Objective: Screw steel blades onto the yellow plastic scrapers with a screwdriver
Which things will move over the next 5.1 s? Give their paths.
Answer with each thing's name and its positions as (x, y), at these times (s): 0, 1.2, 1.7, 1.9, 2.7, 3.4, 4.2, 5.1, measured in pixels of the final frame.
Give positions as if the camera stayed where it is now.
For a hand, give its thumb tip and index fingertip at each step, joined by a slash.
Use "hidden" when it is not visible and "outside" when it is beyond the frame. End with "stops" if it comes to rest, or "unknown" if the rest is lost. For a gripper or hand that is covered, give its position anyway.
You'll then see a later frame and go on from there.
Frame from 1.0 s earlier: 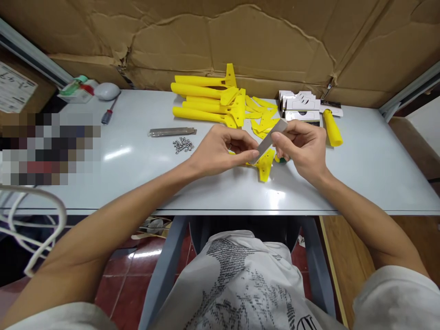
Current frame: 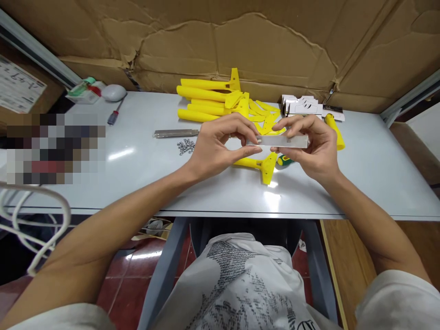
steel blade: (282, 141) (272, 137) (273, 137) (273, 137) (290, 137) (277, 142) (269, 142) (267, 168)
yellow scraper handle: (246, 163) (246, 163) (246, 163) (246, 163) (244, 163) (241, 153) (237, 152) (235, 166)
green and yellow screwdriver: (287, 159) (287, 159) (287, 159) (287, 159) (287, 159) (287, 159) (287, 159) (333, 130)
left hand: (273, 153)/(254, 147) (260, 149)/(252, 129) (261, 150)/(251, 129) (261, 151)/(250, 130) (252, 168)/(264, 150) (254, 151)/(262, 142) (245, 152)/(269, 134) (250, 169)/(264, 165)
right hand: (276, 152)/(291, 139) (287, 145)/(287, 132) (285, 151)/(290, 131) (280, 152)/(289, 132) (280, 132)/(286, 124) (263, 147)/(278, 133) (285, 132)/(293, 127) (330, 124)/(331, 112)

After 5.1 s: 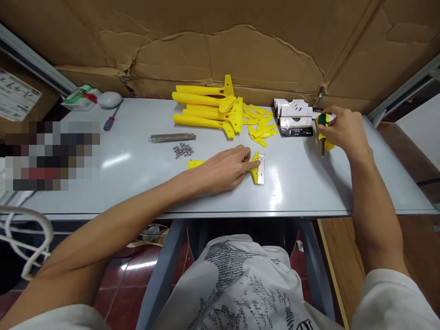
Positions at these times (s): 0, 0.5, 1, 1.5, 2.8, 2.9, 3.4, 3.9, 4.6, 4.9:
steel blade: (261, 169) (264, 170) (264, 170) (265, 169) (265, 169) (265, 169) (265, 169) (265, 169) (267, 164) (268, 162)
yellow clamp plate: hidden hidden hidden hidden hidden hidden hidden (272, 123) (262, 167) (260, 169)
left hand: (245, 170)/(258, 166) (247, 170)/(259, 167) (250, 171)/(260, 167) (246, 164)/(254, 157) (203, 154)/(203, 151) (205, 153)/(204, 152) (222, 136)/(222, 139) (236, 147)/(234, 150) (249, 173)/(256, 158) (250, 171)/(258, 164)
right hand: (320, 125)/(320, 114) (317, 123)/(319, 115) (299, 130)/(301, 120) (299, 124)/(304, 108) (287, 124)/(274, 110) (288, 124)/(273, 116) (274, 138)/(253, 132) (277, 125)/(267, 117) (257, 161)/(265, 149) (252, 165)/(263, 154)

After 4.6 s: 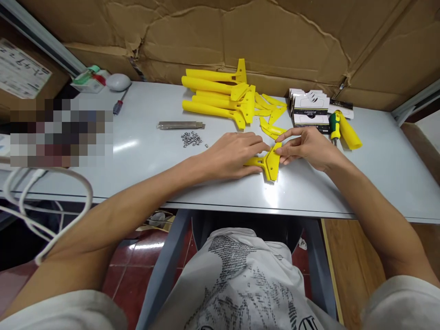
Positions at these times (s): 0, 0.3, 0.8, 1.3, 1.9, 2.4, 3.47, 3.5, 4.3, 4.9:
steel blade: (278, 159) (280, 157) (282, 152) (275, 148) (274, 154) (274, 146) stops
yellow scraper handle: (244, 161) (241, 162) (243, 154) (240, 152) (241, 146) stops
yellow clamp plate: (274, 161) (271, 164) (275, 152) (268, 147) (266, 140) (262, 136) (267, 143) stops
left hand: (259, 167)/(267, 152) (260, 165)/(269, 159) (260, 153)/(274, 154) (271, 151)/(271, 125) (265, 147)/(270, 118) (258, 137)/(257, 121) (268, 147)/(266, 122) (268, 147)/(267, 123) (265, 144)/(265, 128) (272, 148)/(266, 131)
right hand: (270, 155)/(277, 143) (264, 159)/(275, 148) (268, 149)/(277, 123) (263, 148)/(269, 139) (267, 143)/(273, 144) (277, 147)/(271, 149) (267, 139)/(276, 138) (266, 139)/(276, 138) (262, 145)/(273, 140) (263, 147)/(273, 143)

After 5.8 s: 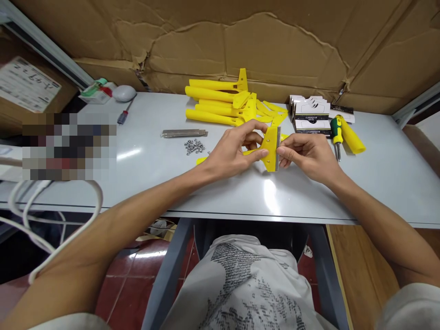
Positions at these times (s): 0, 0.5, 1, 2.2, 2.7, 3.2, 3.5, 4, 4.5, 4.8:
steel blade: (278, 148) (260, 113) (213, 69) (279, 148) (221, 78) (211, 81) (231, 99) (271, 142) (270, 138) (270, 129)
yellow scraper handle: (243, 153) (226, 112) (195, 95) (243, 153) (200, 104) (190, 104) (208, 118) (237, 161) (239, 158) (239, 150)
yellow clamp plate: (271, 148) (252, 114) (204, 73) (271, 147) (213, 82) (204, 85) (224, 102) (264, 144) (262, 143) (262, 138)
left hand: (279, 162)/(268, 138) (255, 121)/(245, 105) (207, 82)/(200, 71) (276, 157)/(261, 137) (228, 95)/(210, 79) (209, 88)/(197, 81) (238, 113)/(219, 97) (278, 153)/(261, 143) (276, 153)/(261, 142) (276, 151)/(257, 139)
right hand: (271, 153)/(278, 156) (271, 144)/(275, 158) (210, 153)/(211, 157) (281, 125)/(276, 144) (245, 149)/(244, 159) (204, 149)/(204, 150) (234, 124)/(229, 129) (264, 134)/(258, 142) (259, 135)/(259, 139) (255, 133)/(262, 138)

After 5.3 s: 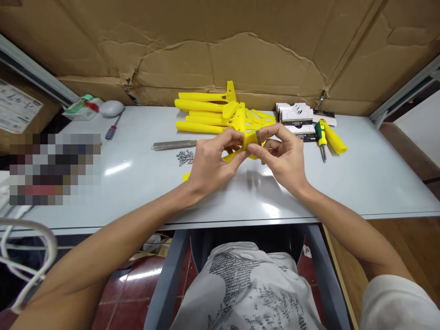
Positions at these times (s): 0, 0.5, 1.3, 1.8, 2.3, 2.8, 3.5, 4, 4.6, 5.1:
steel blade: (259, 139) (256, 138) (260, 146) (257, 144) (258, 144) (259, 148) (257, 143) (259, 147) (266, 159) (263, 159)
yellow clamp plate: (251, 143) (248, 140) (254, 153) (249, 145) (251, 144) (251, 149) (249, 147) (251, 148) (260, 161) (257, 159)
small steel screw: hidden hidden (250, 147) (244, 138) (246, 138) (246, 143) (245, 142) (247, 142) hidden hidden
left hand: (258, 150)/(245, 146) (258, 151)/(243, 147) (264, 161)/(254, 157) (260, 152)/(251, 148) (262, 152)/(252, 152) (261, 157)/(242, 145) (264, 160)/(249, 152) (258, 156)/(244, 162) (249, 161)/(261, 160) (246, 162)/(248, 165)
right hand: (241, 151)/(258, 141) (243, 152)/(256, 143) (254, 138)/(256, 141) (255, 145)/(248, 139) (248, 149)/(256, 145) (246, 155)/(257, 155) (245, 156)/(258, 153) (248, 154)/(262, 153) (324, 128)/(322, 123) (320, 139)/(319, 128)

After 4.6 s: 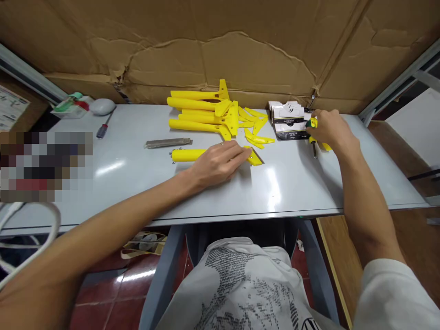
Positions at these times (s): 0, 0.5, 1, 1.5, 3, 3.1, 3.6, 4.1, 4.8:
steel blade: (258, 155) (255, 155) (242, 133) (254, 157) hidden hidden (256, 150) (254, 151) (261, 165)
yellow scraper handle: (215, 156) (216, 150) (211, 130) (224, 171) (213, 163) (215, 162) (217, 158) (224, 160) (223, 150)
yellow clamp plate: (252, 157) (250, 156) (235, 133) (247, 157) (248, 152) (249, 153) (248, 151) (247, 151) (257, 165)
green and yellow screwdriver: (312, 133) (313, 135) (307, 138) (307, 138) (307, 138) (307, 138) (307, 138) (307, 138) (324, 110)
left hand: (242, 157)/(253, 156) (240, 158)/(242, 161) (242, 143)/(230, 128) (257, 164)/(243, 153) (241, 158)/(243, 155) (243, 159)/(246, 156) (242, 154)/(243, 157) (246, 154)/(240, 160) (255, 171)/(255, 163)
right hand: (316, 125)/(314, 120) (312, 136)/(311, 125) (253, 174)/(255, 176) (245, 153)/(245, 155) (247, 158)/(251, 153) (250, 157)/(253, 154) (255, 152)/(253, 154) (258, 146)/(263, 150) (314, 116)/(335, 78)

